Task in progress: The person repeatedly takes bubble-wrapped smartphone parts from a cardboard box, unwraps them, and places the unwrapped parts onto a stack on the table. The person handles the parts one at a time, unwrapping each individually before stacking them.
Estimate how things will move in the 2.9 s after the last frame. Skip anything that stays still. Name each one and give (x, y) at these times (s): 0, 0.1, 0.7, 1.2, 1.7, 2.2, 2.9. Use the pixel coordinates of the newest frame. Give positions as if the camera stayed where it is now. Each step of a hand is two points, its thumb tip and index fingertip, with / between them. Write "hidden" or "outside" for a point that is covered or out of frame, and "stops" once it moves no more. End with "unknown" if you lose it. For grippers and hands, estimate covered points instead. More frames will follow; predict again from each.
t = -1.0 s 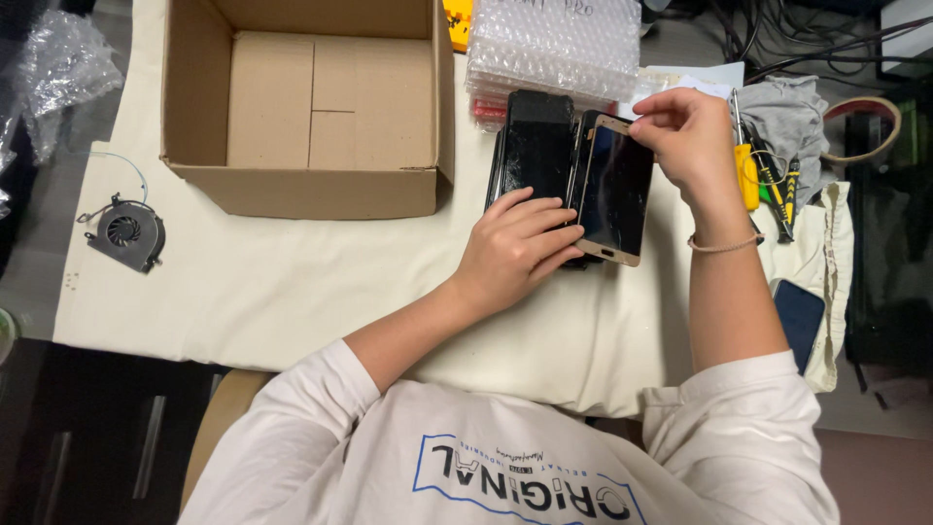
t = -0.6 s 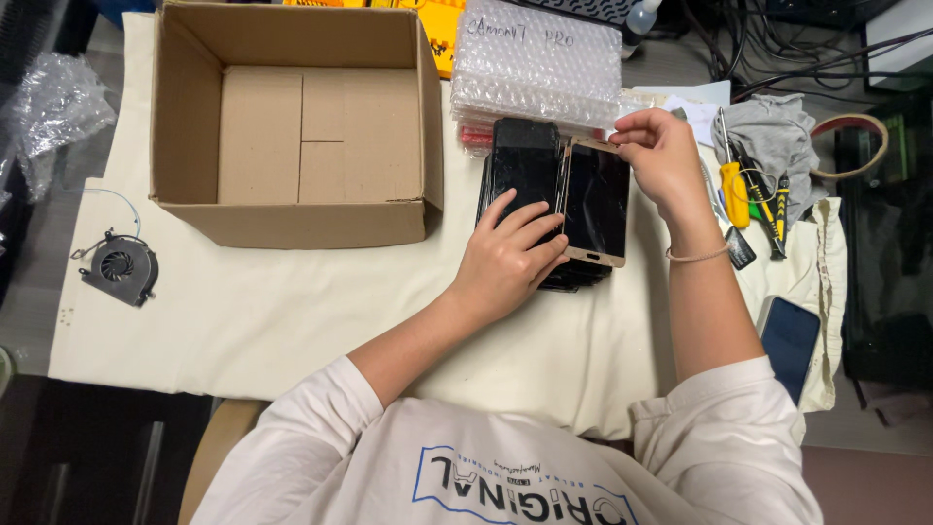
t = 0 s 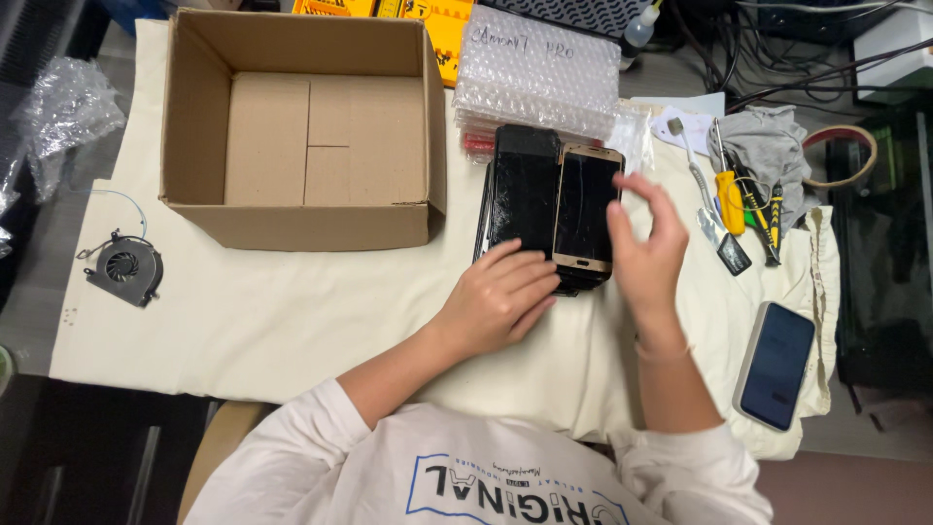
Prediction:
left hand: (554, 297)/(560, 281) (537, 324)/(543, 311) (489, 288)/(490, 237) (488, 180)/(469, 116) (465, 178)/(449, 120) (225, 98)/(275, 7) (140, 167)/(155, 97)
right hand: (617, 207)/(618, 181) (572, 280)/(567, 262) (544, 302)/(554, 250) (537, 173)/(567, 126) (526, 170)/(552, 127) (744, 114)/(664, 40) (750, 156)/(722, 127)

